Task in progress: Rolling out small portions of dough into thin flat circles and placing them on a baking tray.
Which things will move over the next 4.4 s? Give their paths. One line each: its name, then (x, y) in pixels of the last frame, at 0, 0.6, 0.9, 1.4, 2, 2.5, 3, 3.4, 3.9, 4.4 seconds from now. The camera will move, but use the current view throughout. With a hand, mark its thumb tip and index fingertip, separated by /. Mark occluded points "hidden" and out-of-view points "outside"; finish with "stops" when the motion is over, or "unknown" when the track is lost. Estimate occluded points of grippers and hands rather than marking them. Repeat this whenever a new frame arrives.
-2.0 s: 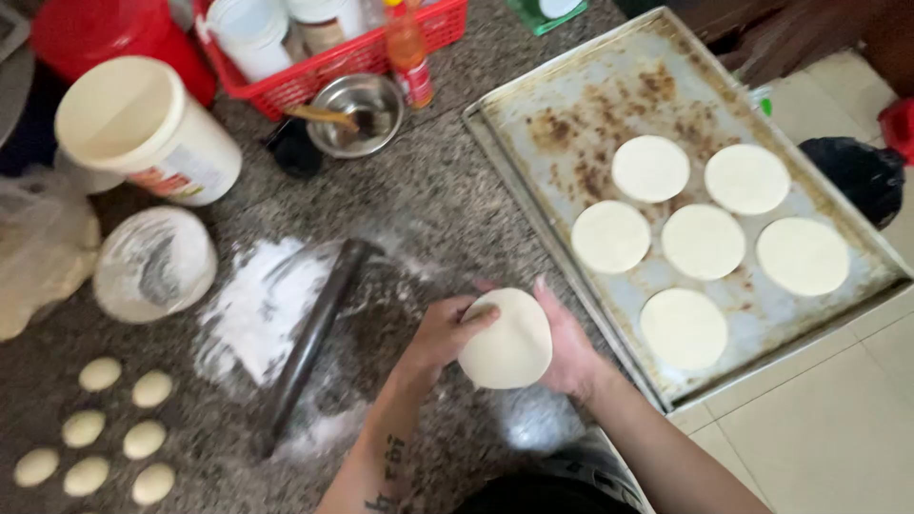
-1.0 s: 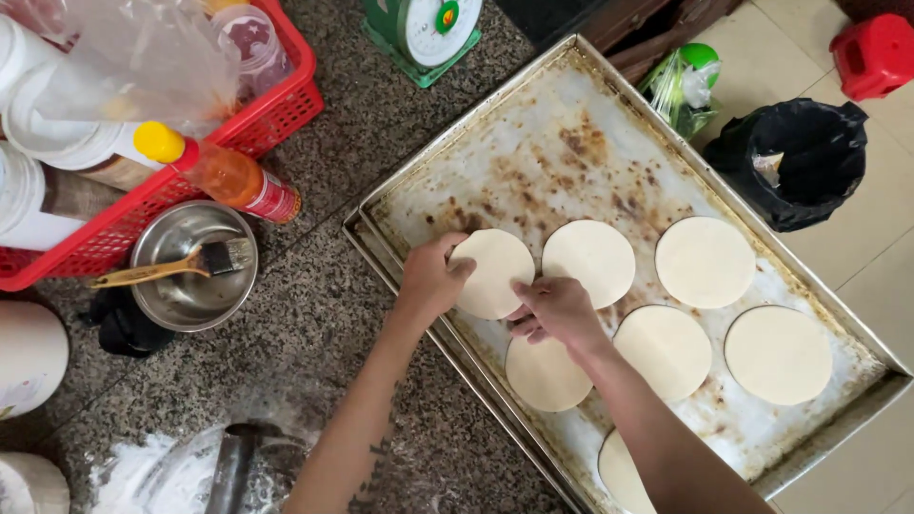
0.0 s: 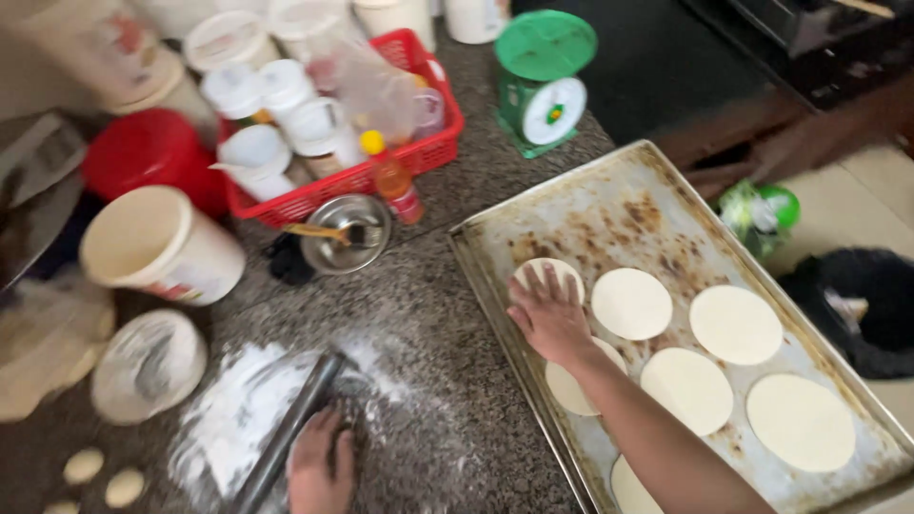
flat round dough disc: (548, 288) (571, 273) stops
small portion of dough: outside outside outside outside (136, 504) (244, 461) (344, 421) (363, 456) (275, 504) (289, 495)
dark rolling pin: (287, 434) (287, 434) (338, 411) (344, 420) (396, 400) (487, 403) (471, 404) (475, 406) (489, 411) (492, 419)
left hand: (346, 433)/(340, 409) outside outside outside (131, 508)/(119, 492) (290, 477)/(291, 466) (353, 448)/(346, 432) (375, 485)/(376, 478) (238, 467)/(261, 496) (261, 464)/(282, 483)
right hand: (510, 310)/(508, 278) (279, 466)/(272, 422) (279, 498)/(269, 430) (300, 472)/(269, 451) (332, 453)/(355, 415) (437, 446)/(474, 425) (433, 446)/(465, 431) (437, 448)/(470, 434) (437, 454)/(471, 435) (432, 461)/(469, 443)

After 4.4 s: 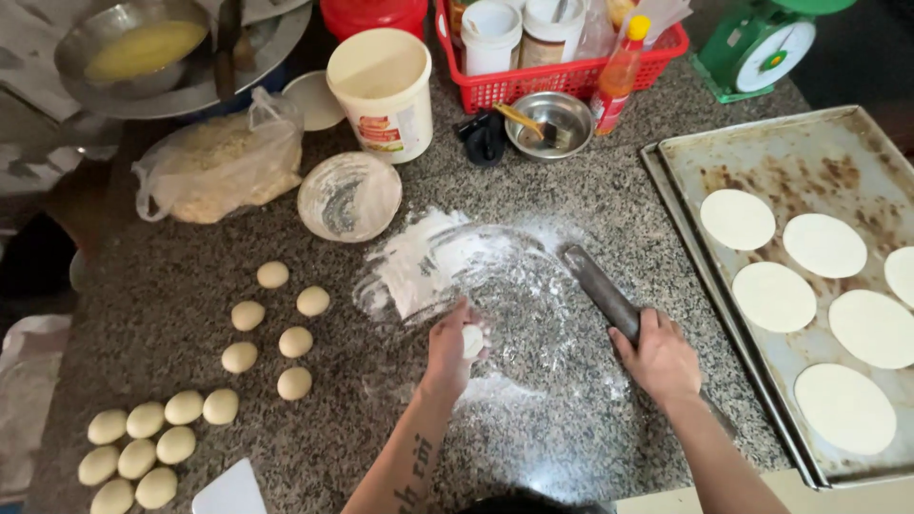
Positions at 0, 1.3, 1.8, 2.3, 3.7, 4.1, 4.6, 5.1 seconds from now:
dark rolling pin: (638, 331) (642, 336) (638, 335) (634, 331) (634, 343) (583, 327) (513, 353) (515, 338)
left hand: (465, 302)/(482, 323) (494, 331)/(497, 318) (527, 305)/(511, 276) (420, 257)/(389, 238) (534, 304)/(512, 278) (523, 297)/(498, 273) (482, 345)/(468, 321) (485, 325)/(480, 297)
right hand: (611, 339)/(643, 333) (610, 338)/(642, 329) (608, 336)/(641, 328) (604, 335)/(636, 324) (611, 350)/(651, 336) (562, 339)/(586, 326) (488, 367)/(511, 318) (489, 340)/(507, 299)

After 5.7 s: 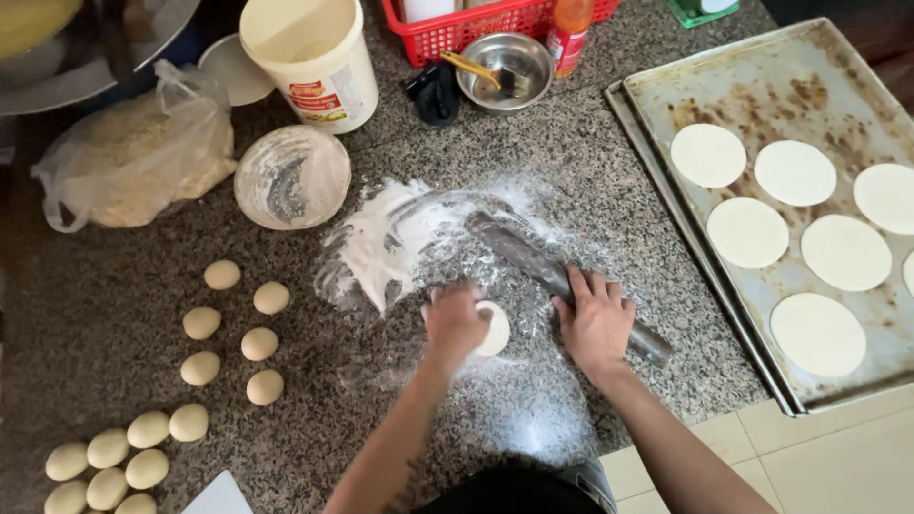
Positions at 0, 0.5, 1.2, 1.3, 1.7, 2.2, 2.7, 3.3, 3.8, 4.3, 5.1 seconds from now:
small portion of dough: (488, 328) (477, 312) (484, 308) (484, 308) (484, 308) (494, 325) (490, 316) (490, 316) (490, 316) (520, 326) (492, 316)
dark rolling pin: (568, 287) (566, 288) (509, 292) (504, 276) (511, 328) (586, 291) (519, 327) (502, 274) (537, 334) (591, 282) (501, 265)
left hand: (491, 316)/(479, 300) (507, 345)/(489, 310) (468, 251)/(451, 216) (453, 218)/(438, 186) (467, 350)/(470, 310) (502, 311)/(479, 287) (463, 336)/(456, 302) (460, 217)/(446, 193) (454, 341)/(455, 307) (523, 320)/(515, 314) (451, 200)/(436, 170)
right hand: (557, 303)/(571, 270) (557, 302)/(570, 271) (485, 258)/(503, 225) (485, 221)/(510, 184) (498, 349)/(505, 303) (574, 311)/(593, 280) (515, 346)/(511, 318) (486, 225)/(509, 185) (532, 343)/(519, 314) (579, 302)/(597, 270) (491, 204)/(513, 166)

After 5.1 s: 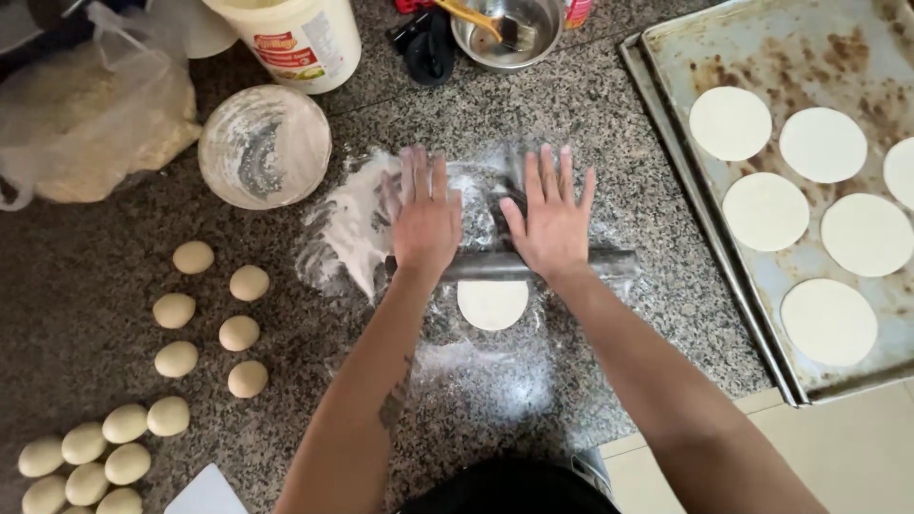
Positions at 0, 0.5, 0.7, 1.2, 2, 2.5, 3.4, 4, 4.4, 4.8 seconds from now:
small portion of dough: (493, 297) (493, 297) (493, 297) (531, 319) (493, 298) stops
dark rolling pin: (511, 266) (525, 347) (550, 356) (611, 284) (508, 272) (522, 347) (553, 295) (503, 271) (516, 336) (603, 284)
left hand: (456, 191)/(439, 155) (438, 385)/(481, 338) (461, 363)/(475, 324) (542, 330)/(533, 325) (453, 198)/(438, 165) (460, 380)/(481, 343) (450, 323)/(429, 273) (445, 201)/(426, 168) (458, 368)/(469, 326) (500, 302)/(490, 263)
right hand: (502, 198)/(529, 153) (525, 367)/(510, 326) (556, 359)/(540, 327) (596, 305)/(619, 270) (499, 207)/(525, 163) (536, 365)/(511, 327) (547, 316)/(551, 280) (496, 212)/(520, 168) (508, 356)/(510, 315) (594, 306)/(615, 270)

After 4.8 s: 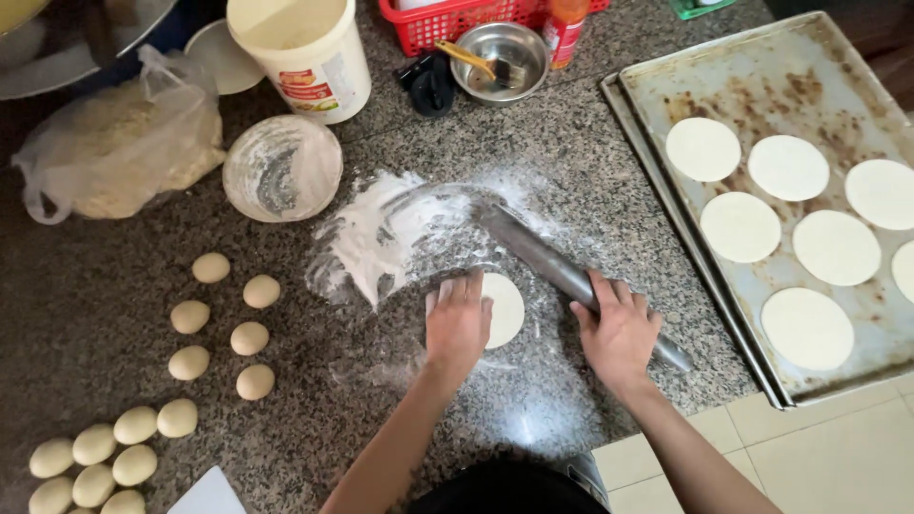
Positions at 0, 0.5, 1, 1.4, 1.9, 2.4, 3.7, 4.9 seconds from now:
dark rolling pin: (583, 287) (558, 287) (509, 292) (513, 307) (581, 296) (563, 285) (550, 330) (508, 310)
left hand: (489, 306)/(479, 269) (462, 320)/(450, 279) (466, 247)/(444, 215) (470, 297)/(464, 264) (494, 309)/(484, 271) (459, 320)/(453, 305) (460, 334)/(466, 300) (465, 274)/(449, 236)
right hand: (575, 308)/(592, 275) (555, 307)/(564, 277) (490, 255)/(509, 220) (496, 303)/(514, 256) (572, 314)/(590, 283) (553, 304)/(568, 272) (547, 350)/(547, 318) (494, 286)/(507, 252)

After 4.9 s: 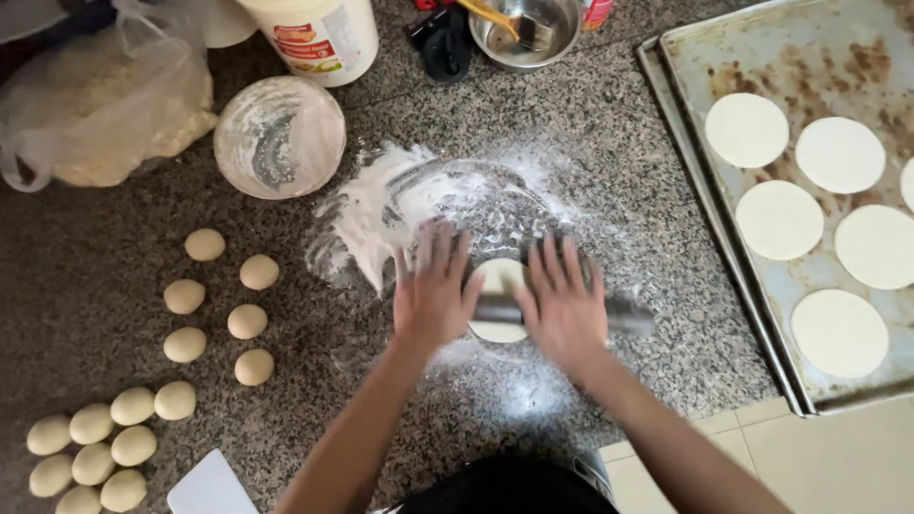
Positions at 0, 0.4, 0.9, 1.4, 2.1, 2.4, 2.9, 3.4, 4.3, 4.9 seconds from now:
small portion of dough: (500, 300) (500, 300) (506, 305) (520, 314) (505, 297) (505, 297) (505, 297) (508, 308) (502, 303) (502, 303)
dark rolling pin: (527, 311) (528, 316) (609, 301) (602, 283) (520, 277) (526, 317) (527, 335) (619, 288) (523, 308) (528, 344)
left hand: (483, 271)/(466, 227) (482, 305)/(477, 266) (495, 302)/(488, 263) (504, 318)/(491, 312) (473, 210)/(452, 172) (485, 301)/(477, 267) (467, 357)/(485, 314) (510, 283)/(483, 249) (471, 272)/(459, 231) (469, 364)/(479, 324)
right hand: (514, 286)/(529, 247) (509, 312)/(534, 261) (598, 320)/(619, 291) (587, 301)/(608, 269) (517, 216)/(544, 176) (526, 296)/(539, 258) (509, 355)/(520, 300) (604, 306)/(626, 278) (516, 286)/(529, 244) (526, 357)/(517, 315)

